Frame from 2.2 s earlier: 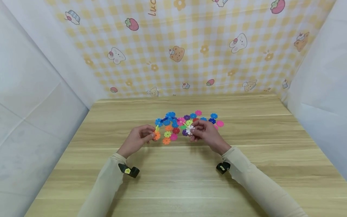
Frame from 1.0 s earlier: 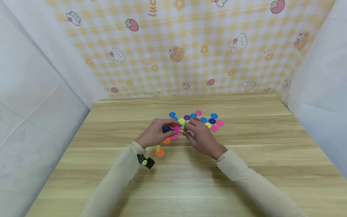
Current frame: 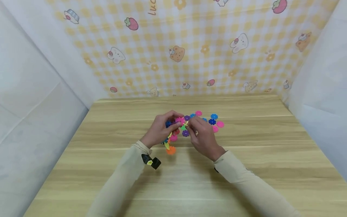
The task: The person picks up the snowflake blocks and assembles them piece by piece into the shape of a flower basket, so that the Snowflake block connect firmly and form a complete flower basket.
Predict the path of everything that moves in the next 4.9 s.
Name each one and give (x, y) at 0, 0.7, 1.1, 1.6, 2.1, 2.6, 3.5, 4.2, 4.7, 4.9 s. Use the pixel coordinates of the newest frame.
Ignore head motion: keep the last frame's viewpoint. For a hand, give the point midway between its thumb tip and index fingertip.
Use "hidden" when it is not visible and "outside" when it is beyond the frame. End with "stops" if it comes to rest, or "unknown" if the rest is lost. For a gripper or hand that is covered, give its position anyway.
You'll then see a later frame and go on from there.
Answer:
multicolored snowflake block arch: (169, 125) (160, 126) (164, 115) (161, 116) (164, 115) (160, 119) (143, 118) stops
orange snowflake block: (166, 142) (166, 142) (166, 142) (166, 142) (166, 142) (166, 142) (166, 142) (166, 141) (168, 137) (172, 136)
pink snowflake block: (174, 138) (174, 138) (174, 138) (174, 138) (174, 138) (174, 138) (174, 138) (173, 139) (177, 143) (181, 144)
left hand: (181, 121) (171, 123) (150, 134) (150, 139) (151, 136) (143, 135) (128, 128) (163, 145) (166, 136) (170, 134)
right hand: (186, 128) (177, 132) (180, 125) (176, 128) (176, 131) (169, 134) (159, 127) (171, 140) (175, 144) (178, 144)

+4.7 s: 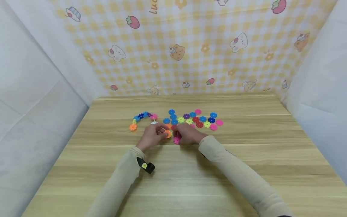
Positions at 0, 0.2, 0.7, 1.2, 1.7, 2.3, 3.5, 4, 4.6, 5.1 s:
orange snowflake block: (168, 134) (172, 133) (178, 132) (178, 133) (178, 129) (178, 130) (175, 132) (176, 131) (178, 134) (180, 134)
pink snowflake block: (177, 140) (180, 141) (184, 130) (184, 130) (183, 126) (183, 127) (176, 126) (177, 125) (180, 127) (180, 128)
left hand: (166, 134) (170, 132) (176, 130) (176, 129) (176, 127) (177, 127) (173, 130) (174, 129) (176, 131) (176, 134)
right hand: (175, 141) (178, 141) (182, 131) (182, 131) (182, 128) (182, 129) (182, 135) (183, 130) (181, 131) (180, 132)

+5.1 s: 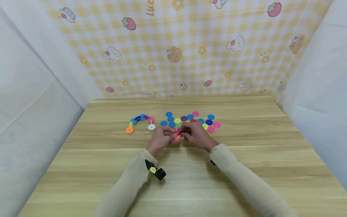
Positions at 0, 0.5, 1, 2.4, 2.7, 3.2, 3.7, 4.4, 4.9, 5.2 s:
pink snowflake block: (178, 131) (175, 136) (176, 135) (178, 133) (178, 133) (179, 133) (173, 138) (176, 137) stops
pink snowflake block: (211, 129) (211, 128) (210, 128) (188, 134) (187, 134) (185, 134) (181, 137) (184, 135) stops
pink snowflake block: (217, 125) (217, 125) (217, 125) (217, 125) (217, 125) (217, 125) (217, 125) (216, 125) (206, 132) (200, 133)
left hand: (174, 136) (174, 136) (174, 137) (179, 132) (179, 132) (179, 133) (176, 136) (179, 137) stops
right hand: (178, 135) (195, 133) (207, 131) (186, 134) (185, 134) (184, 136) (207, 127) (214, 128) (204, 133) (198, 133)

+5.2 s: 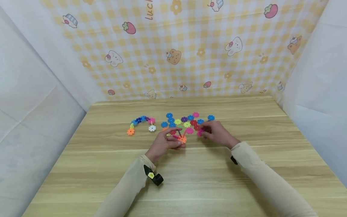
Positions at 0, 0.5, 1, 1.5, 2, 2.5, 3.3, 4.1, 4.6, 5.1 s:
pink snowflake block: (177, 137) (178, 136) (178, 136) (176, 137) (176, 137) (175, 136) (176, 132) (176, 132) (178, 140) (183, 145)
purple snowflake block: (179, 134) (181, 133) (180, 134) (178, 134) (178, 134) (177, 134) (178, 129) (179, 129) (176, 138) (179, 144)
pink snowflake block: (200, 133) (190, 134) (187, 134) (187, 135) (186, 136) (186, 135) (188, 130) (186, 132) (185, 134) (184, 138)
dark blue snowflake block: (209, 123) (209, 123) (209, 123) (209, 123) (209, 123) (210, 126) (193, 133) (188, 132) (189, 136) (189, 137)
right hand: (198, 134) (189, 136) (185, 137) (191, 134) (208, 124) (208, 126) (191, 135) (185, 134) stops

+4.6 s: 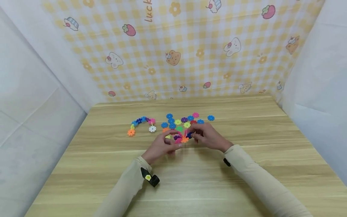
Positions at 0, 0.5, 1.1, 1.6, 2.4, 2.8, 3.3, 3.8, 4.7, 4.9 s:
pink snowflake block: (178, 140) (183, 145) (179, 146) (181, 146) (181, 149) (182, 149) (181, 148) (181, 147) stops
purple snowflake block: (176, 138) (179, 144) (175, 144) (177, 145) (177, 147) (177, 147) (176, 147) (176, 145) stops
pink snowflake block: (179, 136) (180, 140) (174, 140) (177, 141) (176, 143) (177, 143) (175, 142) (176, 141) stops
pink snowflake block: (185, 134) (184, 137) (177, 136) (179, 136) (178, 138) (179, 138) stops
dark blue snowflake block: (189, 136) (189, 137) (181, 133) (185, 134) (184, 137) (183, 137) (182, 136) stops
red snowflake block: (197, 128) (197, 128) (197, 128) (197, 127) (199, 129) (199, 129) (198, 132) (199, 131) (189, 133) (187, 134)
right hand: (187, 136) (187, 136) (197, 129) (196, 131) (198, 131) (199, 132) (198, 134) (199, 134) (187, 134) (185, 136)

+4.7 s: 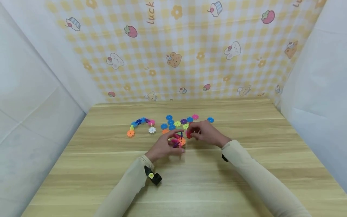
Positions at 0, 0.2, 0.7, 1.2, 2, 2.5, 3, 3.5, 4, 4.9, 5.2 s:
yellow snowflake block: hidden hidden hidden hidden (207, 133) (207, 131) (200, 134) (190, 137) (189, 138) (184, 140) (185, 141)
right hand: (187, 136) (185, 137) (185, 139) (184, 138) (203, 129) (206, 132) (199, 135) (189, 139) (185, 140) (201, 129) (209, 122)

